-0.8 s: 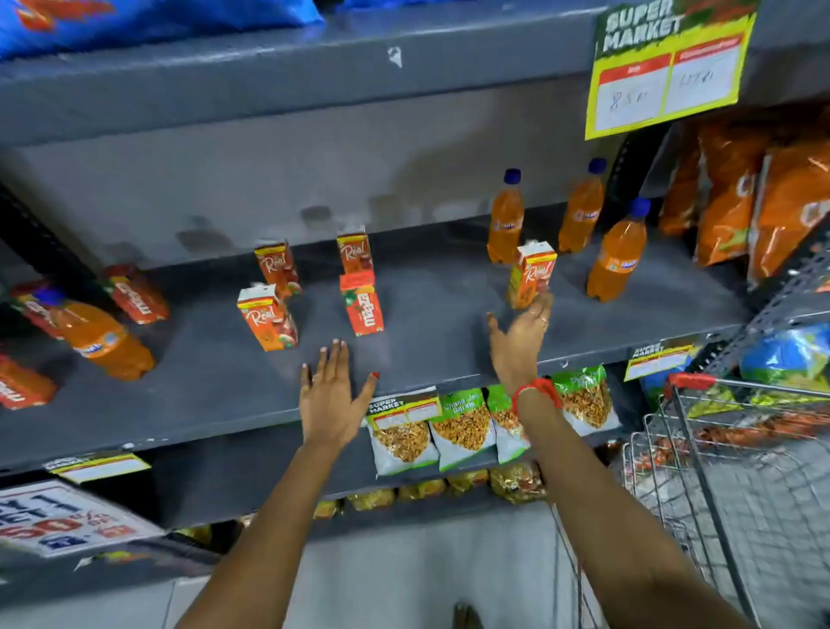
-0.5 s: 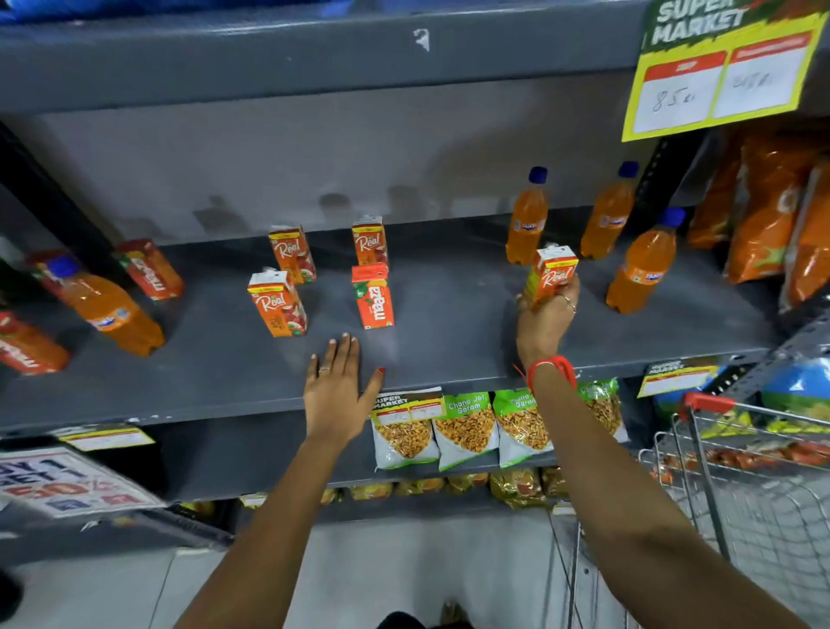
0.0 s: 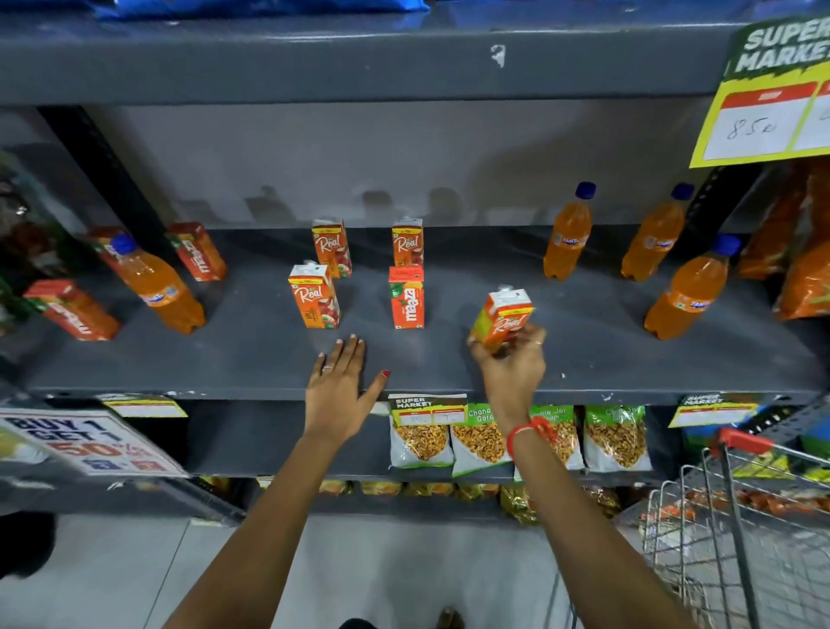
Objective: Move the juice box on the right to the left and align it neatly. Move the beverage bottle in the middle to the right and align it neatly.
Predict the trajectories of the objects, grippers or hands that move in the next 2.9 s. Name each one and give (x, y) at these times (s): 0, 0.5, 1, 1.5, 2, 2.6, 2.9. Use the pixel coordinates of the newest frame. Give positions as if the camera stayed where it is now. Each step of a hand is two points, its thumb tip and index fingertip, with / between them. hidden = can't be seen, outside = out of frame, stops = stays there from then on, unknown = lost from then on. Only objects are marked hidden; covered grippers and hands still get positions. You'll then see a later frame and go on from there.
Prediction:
Real juice box: (502, 319) (372, 320) stops
red Maaza juice box: (407, 297) (407, 297) (410, 297) (419, 304) (328, 354) (222, 286) (196, 284)
left hand: (383, 371)/(358, 339) (319, 374)/(293, 339) (314, 374)/(292, 341) (313, 372)/(290, 340) (268, 377)/(247, 346) (157, 375)/(149, 352) (163, 378)/(148, 350)
right hand: (470, 340)/(507, 330) (344, 341)/(388, 319) (396, 325)/(431, 289) (408, 326)/(430, 307) (318, 381)/(334, 349) (221, 307)/(240, 284) (196, 297)/(211, 269)

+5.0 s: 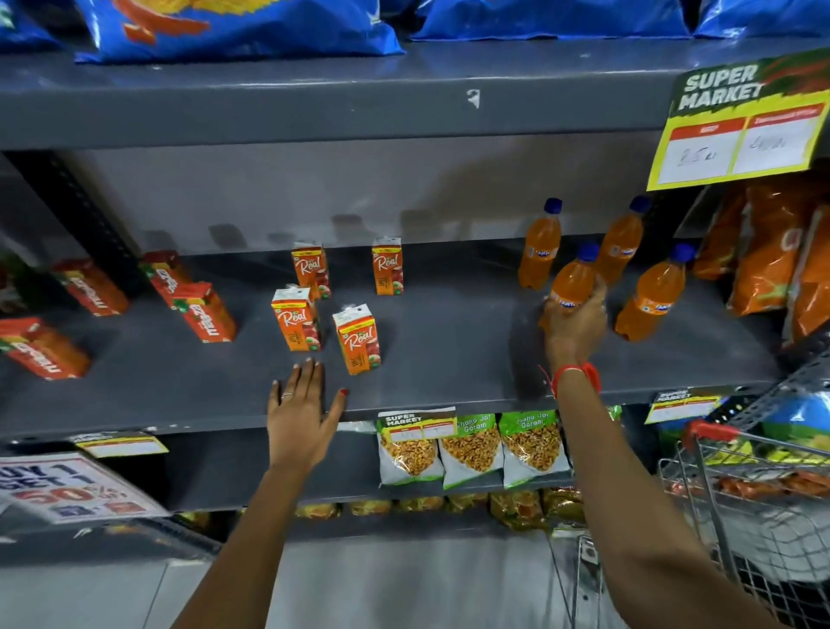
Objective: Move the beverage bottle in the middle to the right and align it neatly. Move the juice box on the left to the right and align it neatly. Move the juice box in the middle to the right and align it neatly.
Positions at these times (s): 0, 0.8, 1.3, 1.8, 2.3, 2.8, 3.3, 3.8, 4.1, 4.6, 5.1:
Real juice box: (357, 338) (366, 329) (389, 312) (384, 312) (384, 312) (384, 312) (384, 312) (384, 312) (389, 313) (390, 317) (381, 317)
red Maaza juice box: (204, 313) (204, 313) (204, 313) (204, 313) (160, 331) (138, 339) stops
left hand: (342, 390)/(317, 367) (282, 399)/(260, 373) (216, 403)/(199, 379) (117, 413)/(99, 384) (118, 414)/(101, 388) (118, 362)/(130, 340) (117, 360)/(131, 339) (310, 356)/(318, 336) (377, 349)/(377, 312) (381, 356)/(380, 314) (429, 345)/(417, 319)
right hand: (549, 290)/(593, 275) (344, 351)/(382, 323) (365, 337)/(410, 308) (192, 355)/(232, 307) (151, 352)/(171, 324) (164, 386)/(168, 340) (166, 393)/(168, 341) (377, 358)/(405, 328) (395, 357)/(400, 315) (395, 363)/(402, 317) (522, 357)/(554, 329)

